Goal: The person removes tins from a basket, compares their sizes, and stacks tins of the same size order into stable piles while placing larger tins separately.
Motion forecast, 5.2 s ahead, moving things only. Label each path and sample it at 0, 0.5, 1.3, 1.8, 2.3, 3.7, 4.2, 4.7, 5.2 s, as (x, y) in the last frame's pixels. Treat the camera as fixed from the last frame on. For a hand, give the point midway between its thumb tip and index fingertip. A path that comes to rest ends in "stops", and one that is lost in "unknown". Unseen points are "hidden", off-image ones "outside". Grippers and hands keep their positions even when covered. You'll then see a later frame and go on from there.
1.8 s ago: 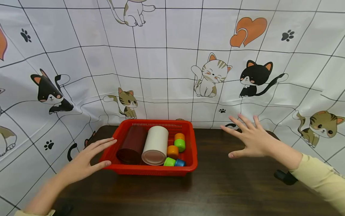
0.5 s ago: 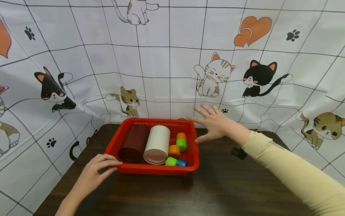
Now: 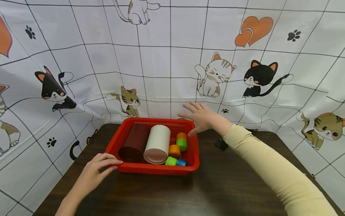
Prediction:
small orange tin: (182, 136) (182, 136) (182, 136) (179, 136) (178, 136) (181, 124) (186, 124) (194, 125) (200, 124)
right hand: (181, 125) (176, 122) (174, 130) (176, 134) (177, 138) (178, 125) (183, 123) (191, 124) (198, 125)

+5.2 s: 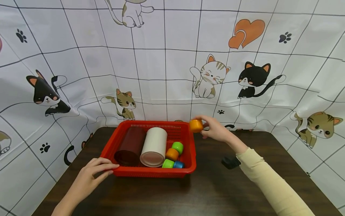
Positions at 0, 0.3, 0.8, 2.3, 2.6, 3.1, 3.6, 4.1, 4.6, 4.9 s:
small orange tin: (196, 125) (200, 127) (203, 126) (210, 136) (209, 140) (208, 145) (208, 148) stops
right hand: (194, 126) (198, 126) (200, 127) (206, 135) (206, 138) (205, 143) (205, 146) stops

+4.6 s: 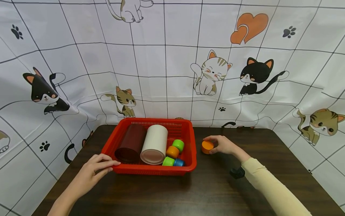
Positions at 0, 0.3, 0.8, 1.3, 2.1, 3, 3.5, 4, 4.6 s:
right hand: (204, 145) (204, 145) (204, 146) (204, 146) (205, 146) (204, 139) (196, 125) (179, 121) (170, 130)

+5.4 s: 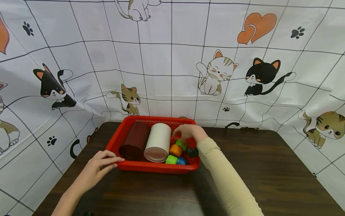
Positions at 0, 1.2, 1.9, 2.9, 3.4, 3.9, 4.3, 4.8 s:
small green tin: (181, 144) (179, 136) (187, 129) (201, 127) (205, 126) (208, 129) (210, 133) (211, 136)
right hand: (176, 141) (176, 136) (183, 129) (198, 126) (201, 126) (204, 129) (206, 133) (208, 135)

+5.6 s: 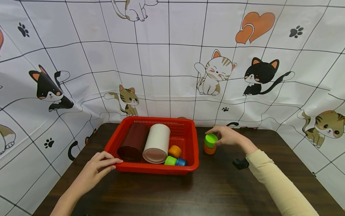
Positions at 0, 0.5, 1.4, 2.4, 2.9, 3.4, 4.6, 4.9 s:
right hand: (207, 139) (208, 140) (208, 141) (208, 141) (204, 133) (194, 122) (171, 137) (171, 142)

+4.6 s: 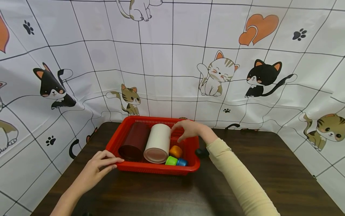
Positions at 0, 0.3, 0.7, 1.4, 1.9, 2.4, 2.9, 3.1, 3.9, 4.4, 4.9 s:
small orange tin: (176, 152) (176, 152) (176, 152) (174, 152) (174, 150) (177, 143) (178, 136) (180, 133) (197, 124) (207, 123) (212, 128)
right hand: (173, 137) (172, 142) (173, 146) (172, 152) (173, 150) (175, 143) (177, 136) (179, 133) (192, 124) (202, 122) (208, 127)

